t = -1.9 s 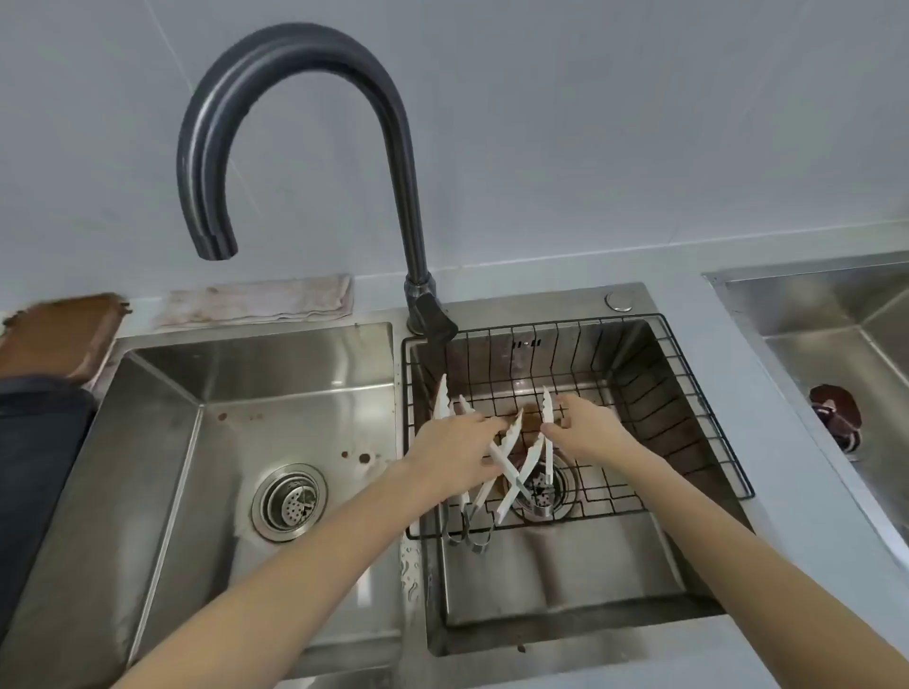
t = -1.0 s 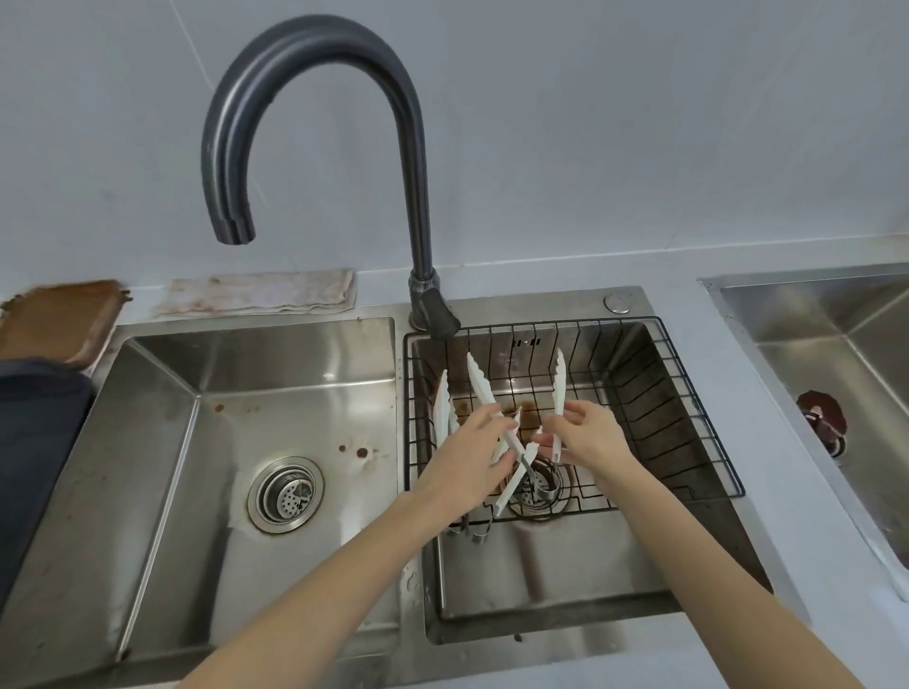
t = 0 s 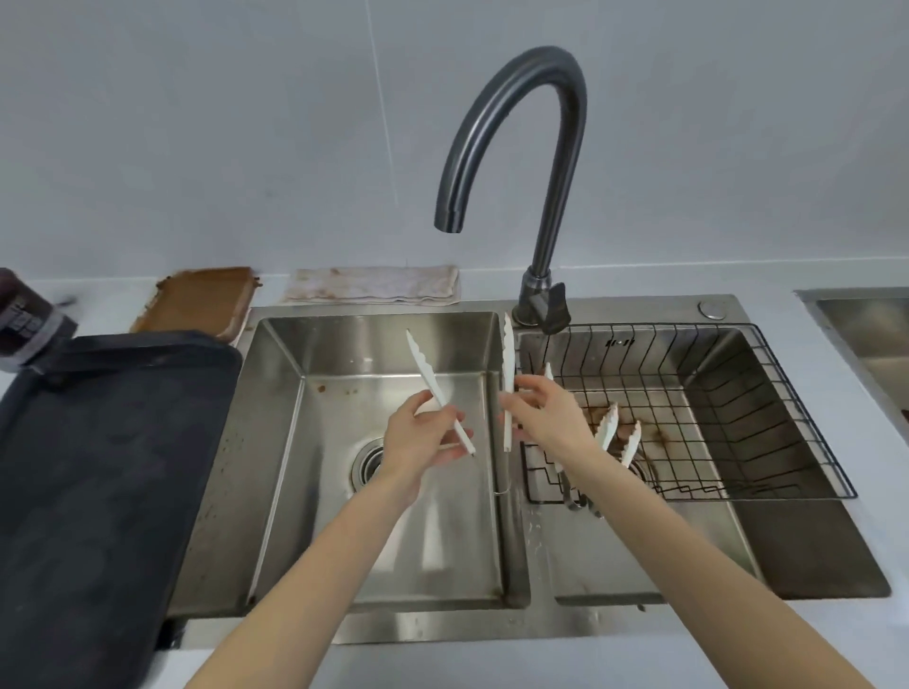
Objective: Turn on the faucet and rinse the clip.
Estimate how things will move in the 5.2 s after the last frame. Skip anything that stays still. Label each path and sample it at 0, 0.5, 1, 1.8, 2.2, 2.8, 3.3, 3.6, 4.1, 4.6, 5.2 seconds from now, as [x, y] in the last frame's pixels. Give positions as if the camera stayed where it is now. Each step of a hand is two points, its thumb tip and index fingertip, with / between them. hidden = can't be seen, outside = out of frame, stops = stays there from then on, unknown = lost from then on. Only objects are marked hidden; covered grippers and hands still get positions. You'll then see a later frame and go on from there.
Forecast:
white tongs: [476, 402] [437, 378] [429, 380] [412, 388] [420, 415] [435, 439] [421, 418] [419, 406] [405, 388] [411, 394] [407, 356]
left hand: [453, 406]/[436, 388] [414, 381]/[401, 361] [406, 383]/[398, 365] [390, 400]/[400, 390] [399, 428]/[416, 429] [412, 449]/[424, 441] [389, 392]/[399, 396] [391, 372]/[394, 378] [405, 374]/[395, 361] [400, 372]/[400, 360] [388, 334]/[392, 326]
right hand: [505, 385]/[518, 368] [543, 284]/[551, 284] [554, 292]/[553, 302] [476, 317]/[479, 313] [445, 340]/[428, 344] [455, 358]/[445, 370] [468, 322]/[441, 355] [464, 334]/[432, 349] [442, 354]/[428, 344] [458, 356]/[450, 350] [464, 294]/[446, 294]

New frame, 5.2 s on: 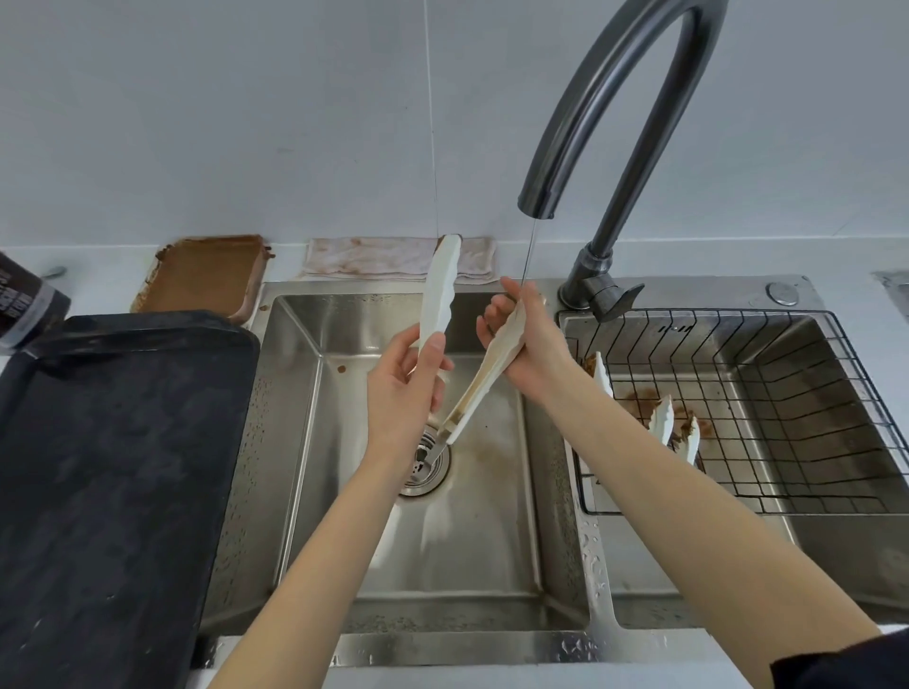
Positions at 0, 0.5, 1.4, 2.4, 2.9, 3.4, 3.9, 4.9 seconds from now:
white tongs: [457, 355] [469, 317] [476, 392] [541, 418] [545, 445] [557, 441] [555, 430] [539, 421]
left hand: [439, 332]/[445, 324] [440, 328]/[440, 291] [441, 371]/[465, 379] [510, 369]/[519, 359] [507, 404]/[524, 410] [521, 401]/[537, 406] [521, 384]/[532, 387] [533, 319]/[548, 337]
right hand: [520, 280]/[500, 280] [534, 267]/[524, 248] [520, 276]/[499, 279] [605, 308]/[573, 314] [589, 320]/[578, 317] [595, 319]/[590, 309] [602, 311]/[598, 308] [591, 354]/[570, 356]

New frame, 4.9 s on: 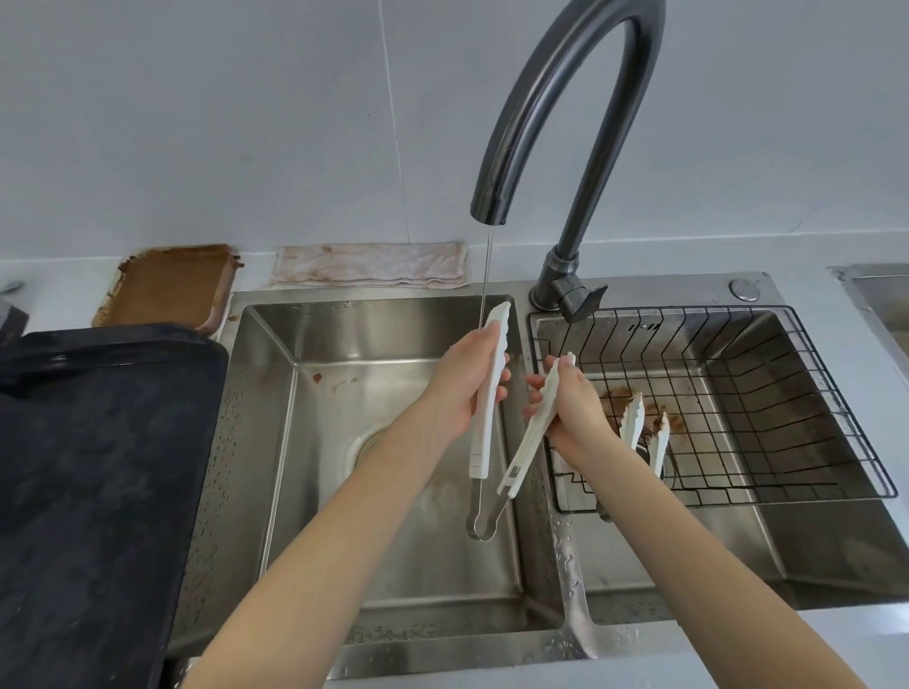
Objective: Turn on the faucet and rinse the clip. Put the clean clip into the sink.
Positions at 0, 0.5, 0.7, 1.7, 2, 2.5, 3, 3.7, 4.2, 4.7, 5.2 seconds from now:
white tongs: [510, 423] [501, 405] [504, 398] [521, 375] [537, 387] [552, 393] [449, 434] [448, 467] [443, 472] [445, 487] [445, 487]
left hand: [500, 323]/[514, 339] [452, 326]/[464, 323] [472, 318]/[480, 316] [474, 322]/[484, 316] [486, 304]/[503, 323] [500, 319]/[515, 315] [397, 373]/[407, 380] [424, 445]/[420, 423] [425, 453]/[415, 436] [439, 424]/[446, 411] [595, 426]/[588, 405]
right hand: [559, 355]/[539, 358] [508, 322]/[509, 303] [495, 314]/[507, 292] [504, 257]/[472, 257] [524, 269]/[489, 269] [576, 273]/[542, 297] [465, 382]/[475, 369] [472, 442]/[471, 442] [465, 447]/[463, 446] [476, 402]/[483, 380] [630, 403]/[624, 379]

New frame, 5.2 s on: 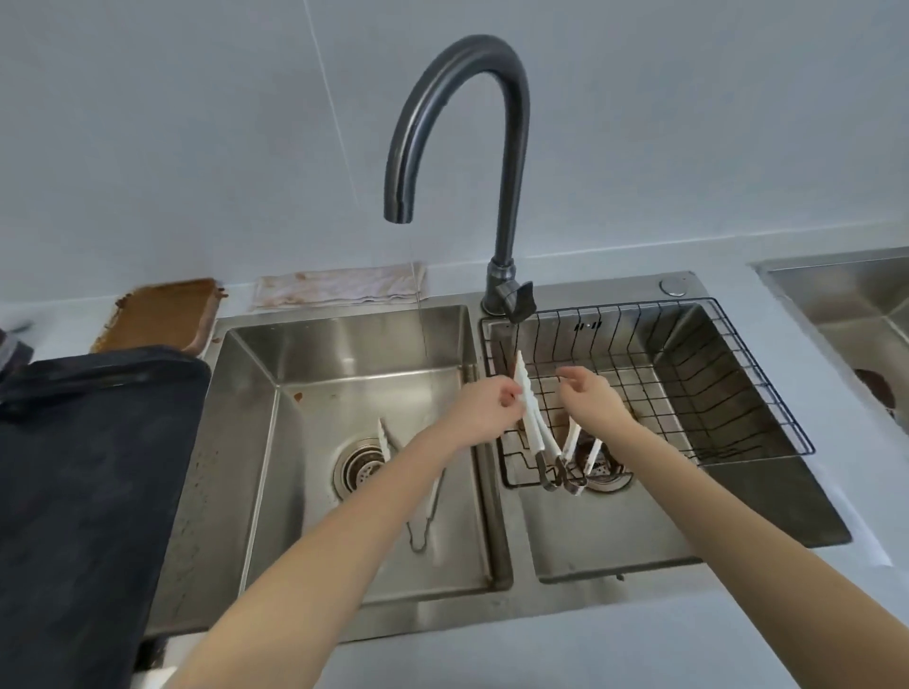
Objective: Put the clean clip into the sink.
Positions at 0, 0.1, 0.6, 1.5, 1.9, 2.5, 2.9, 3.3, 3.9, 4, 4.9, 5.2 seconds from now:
white tongs: [572, 450] [572, 450] [575, 442] [537, 395] [467, 376] [465, 374] [468, 376] [476, 378] [486, 396] [485, 398] [369, 386] [370, 380]
left hand: [523, 398]/[522, 385] [545, 413]/[542, 397] [585, 475]/[570, 443] [505, 384]/[490, 352] [436, 370]/[448, 360] [447, 392]/[450, 383] [451, 392]/[455, 386] [425, 338]/[438, 351] [446, 342]/[450, 335] [441, 348]/[443, 344] [345, 319]/[347, 321] [365, 298]/[360, 301]
right hand: [559, 381]/[558, 363] [580, 391]/[581, 378] [591, 427]/[600, 436] [557, 379]/[565, 358] [466, 341]/[485, 285] [447, 330]/[456, 289] [453, 330]/[463, 289] [496, 341]/[494, 329] [507, 385]/[485, 392] [507, 387]/[485, 394] [399, 391]/[391, 378] [389, 401]/[387, 387]

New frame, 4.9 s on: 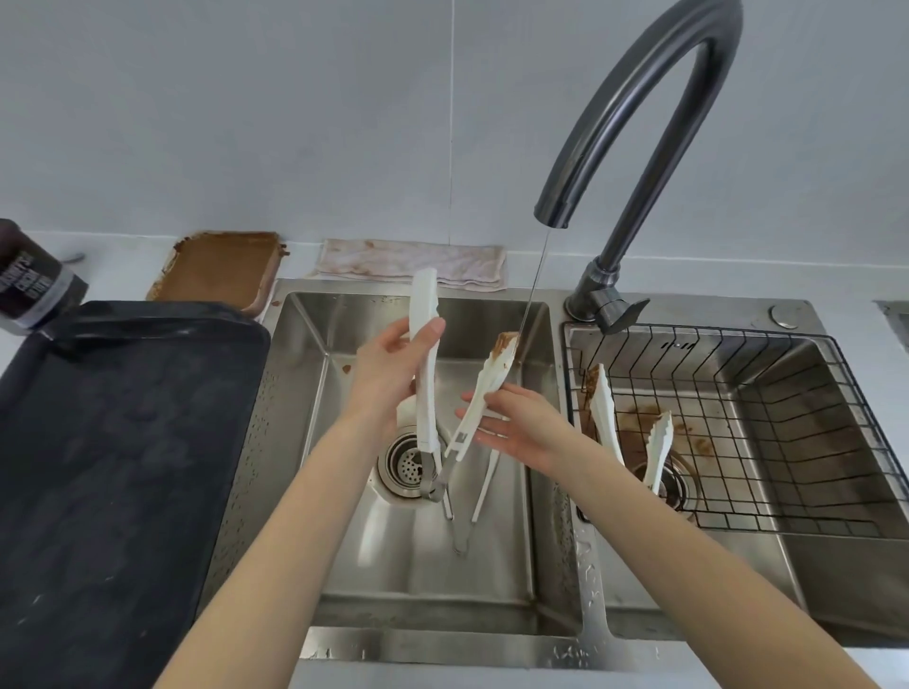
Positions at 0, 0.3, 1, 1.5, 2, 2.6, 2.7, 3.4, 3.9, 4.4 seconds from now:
white tongs: [450, 391] [454, 386] [461, 379] [480, 362] [462, 405] [474, 403] [471, 404] [454, 378] [473, 354] [482, 370]
left hand: [442, 317]/[437, 317] [470, 298]/[456, 296] [473, 279]/[477, 299] [489, 268]/[492, 285] [414, 353]/[436, 372] [421, 368]/[450, 384] [419, 367]/[447, 381] [422, 312]/[434, 320] [467, 315]/[459, 296] [475, 323]/[468, 309]
right hand: [480, 400]/[469, 381] [470, 411]/[467, 392] [506, 344]/[493, 336] [501, 337]/[490, 338] [501, 312]/[503, 329] [500, 298]/[502, 299] [506, 288]/[509, 303] [515, 321]/[503, 311] [491, 325]/[487, 289] [532, 295]/[498, 326]

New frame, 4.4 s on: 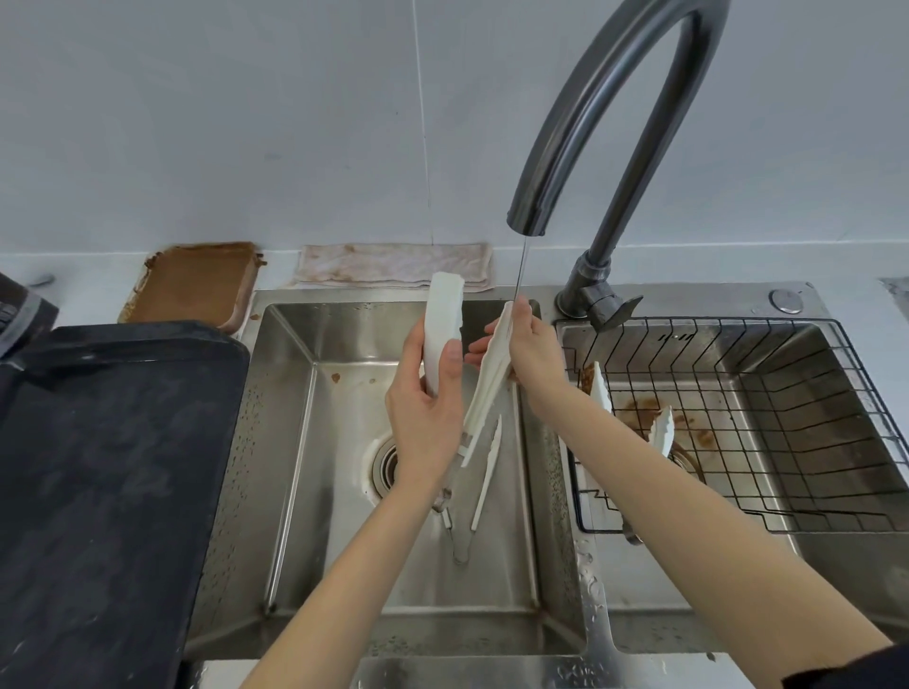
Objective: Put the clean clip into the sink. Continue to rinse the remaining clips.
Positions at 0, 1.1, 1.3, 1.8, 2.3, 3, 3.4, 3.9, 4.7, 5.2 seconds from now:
white tongs: [463, 391] [462, 441] [461, 463] [461, 499] [455, 508] [463, 531] stops
white tongs: [632, 433] [632, 433] [632, 433] [632, 433] [632, 433] [632, 433] [637, 458] [638, 450] [528, 402] [508, 411]
left hand: [454, 338]/[449, 319] [420, 370]/[431, 370] [425, 407]/[430, 410] [437, 467]/[430, 460] [429, 468]/[435, 468] [533, 396]/[530, 379] [626, 448]/[595, 442] [640, 466]/[606, 458] [544, 383]/[554, 391] [506, 379]/[527, 395]
right hand: [518, 298]/[484, 332] [496, 413]/[508, 385] [491, 431]/[497, 414] [500, 473]/[502, 468] [491, 484]/[500, 482] [574, 406]/[575, 382] [660, 446]/[672, 427] [648, 473]/[658, 461] [522, 438]/[509, 448] [509, 451]/[498, 464]

